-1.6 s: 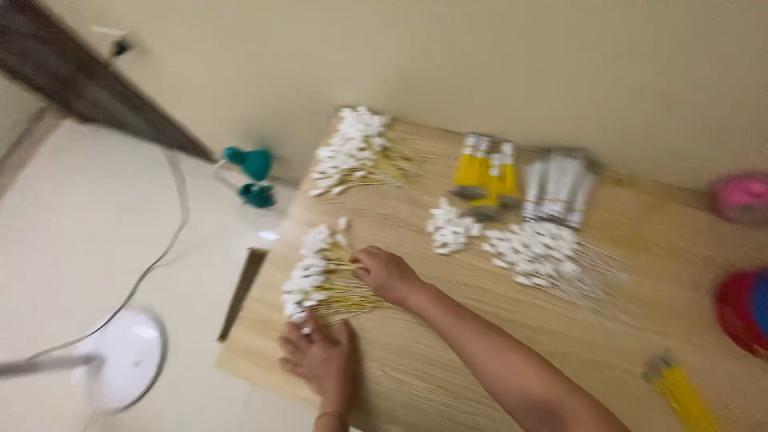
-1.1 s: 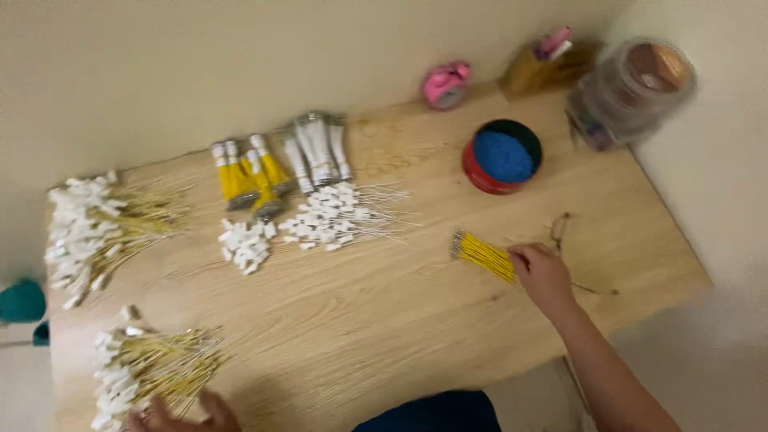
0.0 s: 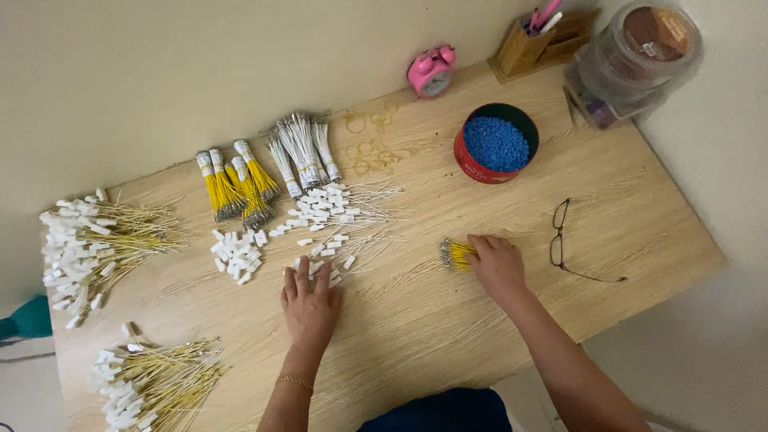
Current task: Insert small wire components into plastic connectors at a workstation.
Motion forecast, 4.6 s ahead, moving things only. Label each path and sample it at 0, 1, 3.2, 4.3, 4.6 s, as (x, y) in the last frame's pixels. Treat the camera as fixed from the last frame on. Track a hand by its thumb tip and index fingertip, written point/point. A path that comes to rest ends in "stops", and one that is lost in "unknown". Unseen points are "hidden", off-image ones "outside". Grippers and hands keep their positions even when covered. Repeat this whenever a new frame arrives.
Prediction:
small bunch of yellow wires: (466, 252) (487, 202) (479, 214) (414, 278) (415, 275)
left hand: (340, 288)/(327, 263) (345, 326)/(344, 311) unknown
right hand: (468, 257)/(471, 240) (486, 210)/(489, 204) (482, 222)/(480, 214) (420, 287)/(413, 285) (405, 285)/(403, 276)

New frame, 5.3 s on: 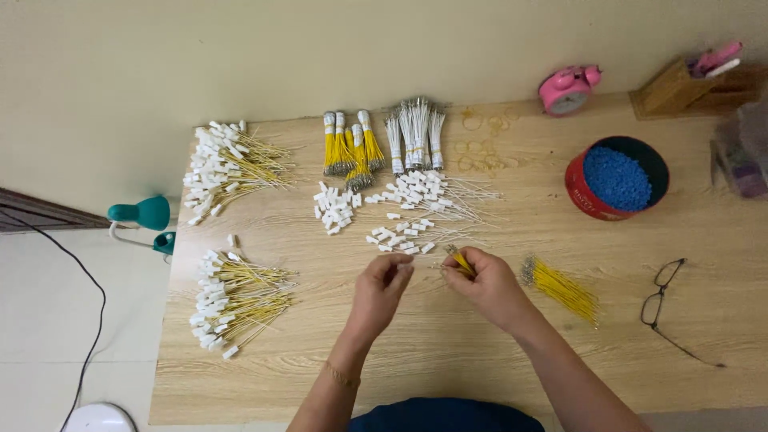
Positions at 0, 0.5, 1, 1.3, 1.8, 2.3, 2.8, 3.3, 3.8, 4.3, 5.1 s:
small bunch of yellow wires: (461, 260) (450, 274) (446, 288) (445, 295) (446, 293) (438, 288) (414, 303) (498, 251) (468, 263) (439, 279) (441, 288)
white connector with wire: (404, 266) (407, 292) (406, 290) (405, 296) (408, 294) (412, 295) (405, 309) (394, 313) (382, 317) stops
white connector with wire: hidden hidden hidden hidden hidden hidden hidden hidden (385, 264) (412, 289) (406, 295)
left hand: (411, 270)/(410, 264) (409, 295)/(413, 282) (397, 290)/(400, 277) (395, 294)/(396, 279) (397, 291)/(397, 279) (401, 293)/(402, 282) (398, 307)/(400, 301) (382, 288)/(382, 281) (385, 265)/(381, 260) (411, 293)/(412, 290) (396, 292)/(403, 287)
right hand: (446, 274)/(447, 271) (431, 286)/(435, 285) (430, 294)/(431, 284) (430, 304)/(440, 297) (429, 303)/(440, 297) (427, 299)/(436, 297) (416, 306)/(423, 306) (486, 255)/(482, 260) (453, 270)/(446, 270) (425, 292)/(431, 292) (427, 298)/(435, 297)

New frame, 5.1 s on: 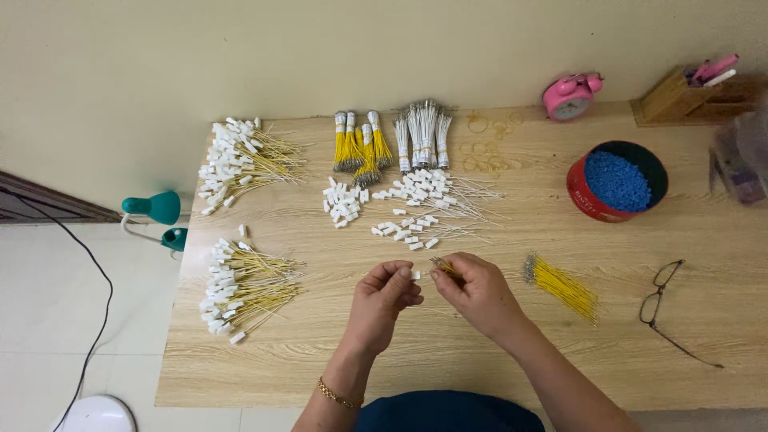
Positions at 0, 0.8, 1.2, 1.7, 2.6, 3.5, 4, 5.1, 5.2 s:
small bunch of yellow wires: (448, 268) (442, 269) (434, 274) (426, 277) (453, 253) (442, 262) (445, 263) (433, 266) (431, 271)
white connector with wire: (414, 275) (418, 276) (418, 279) (417, 283) (404, 290) hidden hidden hidden hidden
white connector with wire: hidden hidden hidden hidden (384, 235) (412, 271) (413, 272) (418, 277) (418, 278)
left hand: (405, 272)/(411, 269) (406, 273)/(413, 271) (405, 275)/(411, 274) (410, 279)/(414, 280) (383, 239)/(377, 228) (412, 271)/(414, 272) (402, 267)/(409, 268) (407, 272)/(415, 272) (408, 276)/(415, 277)
right hand: (435, 276)/(442, 276) (430, 278)/(437, 278) (429, 282)/(435, 279) (424, 285)/(429, 282) (451, 258)/(450, 264) (427, 273)/(428, 272) (433, 272)/(436, 269) (425, 277)/(435, 278) (424, 280)/(435, 281)

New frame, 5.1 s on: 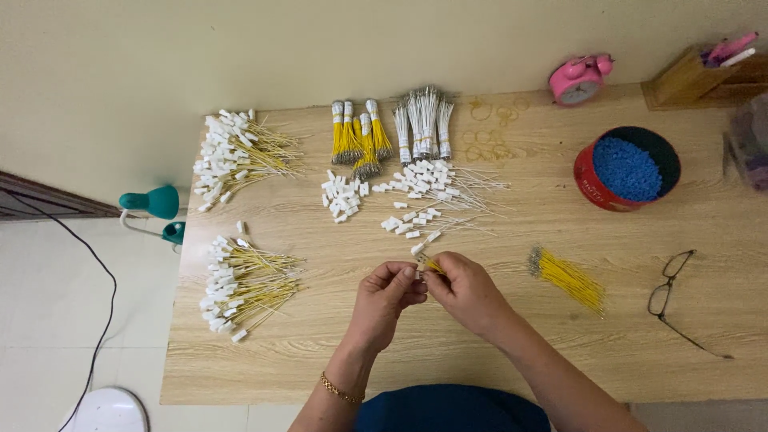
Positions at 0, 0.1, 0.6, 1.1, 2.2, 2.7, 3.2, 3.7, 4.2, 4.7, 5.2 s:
small bunch of yellow wires: (433, 264) (431, 269) (475, 248) (481, 249) (445, 270) (448, 267) (453, 260) (476, 254) (452, 278) (448, 272) (429, 269)
white connector with wire: hidden hidden hidden (412, 236) (406, 271) (409, 270) (413, 271) (402, 263) (415, 272) (412, 272) (407, 274)
left hand: (406, 270)/(414, 270) (408, 273)/(415, 274) (408, 284)/(406, 282) (413, 241)/(411, 234) (404, 275)/(405, 261) (409, 275)/(411, 263) (411, 273)/(414, 264) (401, 266)/(406, 258) (414, 275)/(418, 265) (413, 276)/(416, 266) (410, 276)/(412, 270)
right hand: (425, 276)/(435, 276) (424, 278)/(435, 279) (467, 254)/(463, 262) (473, 254)/(473, 256) (429, 279)/(431, 270) (429, 278)/(433, 270) (436, 275)/(442, 272) (454, 264)/(459, 264) (434, 282)/(441, 277) (435, 281)/(440, 278) (424, 275)/(431, 271)

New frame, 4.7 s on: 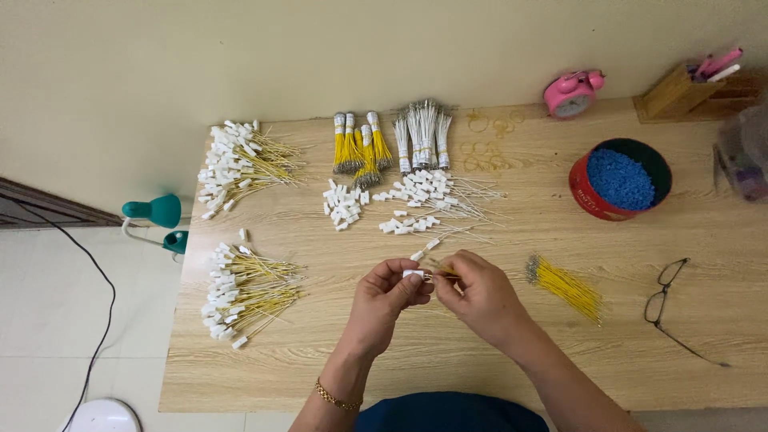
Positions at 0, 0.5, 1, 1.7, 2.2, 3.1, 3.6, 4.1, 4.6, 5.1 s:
small bunch of yellow wires: (448, 272) (429, 273) (489, 247) (457, 259) (456, 259) (466, 270) (451, 264) (450, 266) (436, 267) (480, 253)
white connector with wire: (413, 274) (408, 278) (399, 281) hidden hidden hidden hidden hidden hidden hidden
white connector with wire: (416, 256) (416, 256) (416, 256) (423, 255) (422, 264) (416, 263) (416, 267) (418, 269) (411, 274) (405, 287)
left hand: (414, 277)/(417, 267) (411, 279)/(412, 274) (405, 285)/(399, 271) (419, 258)/(422, 251) (419, 265)/(422, 263) (409, 265)/(414, 254) (409, 269)/(412, 257) (413, 271)/(413, 259) (406, 274)/(406, 261) (403, 281)/(403, 271)
right hand: (435, 281)/(441, 278) (424, 278)/(430, 275) (480, 249)/(477, 253) (440, 263)/(440, 262) (435, 268)/(433, 270) (447, 277)/(446, 269) (437, 273)/(442, 266) (433, 272)/(439, 269) (427, 275)/(434, 277) (478, 253)/(470, 252)

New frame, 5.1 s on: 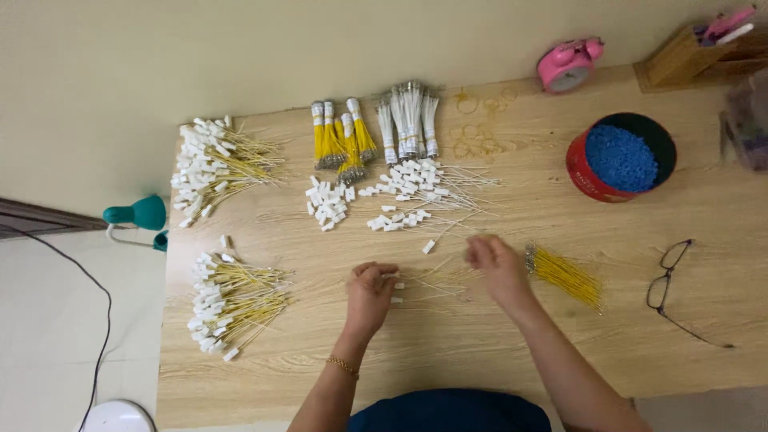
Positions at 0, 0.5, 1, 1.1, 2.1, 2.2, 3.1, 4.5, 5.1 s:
small bunch of yellow wires: (475, 246) (469, 267) (472, 238) (471, 237) (436, 265) (437, 266) (436, 274) (424, 272) (504, 232)
white connector with wire: hidden hidden (410, 213) (412, 213) (406, 268) (406, 271) (402, 275) (396, 278) hidden
left hand: (394, 280)/(394, 270) (392, 283)/(398, 278) (413, 222)/(410, 212) (413, 223)/(408, 213) (403, 270)/(407, 268) (402, 272)/(406, 271) (385, 272)/(394, 262) (399, 274)/(398, 270) (421, 260)/(415, 252)
right hand: (473, 247)/(465, 245) (471, 246)/(457, 242) (465, 243)/(460, 243) (466, 241)/(459, 239) (418, 276)/(421, 272) (416, 277)/(419, 273) (421, 285)/(425, 274) (423, 272)/(422, 274) (496, 232)/(492, 231)

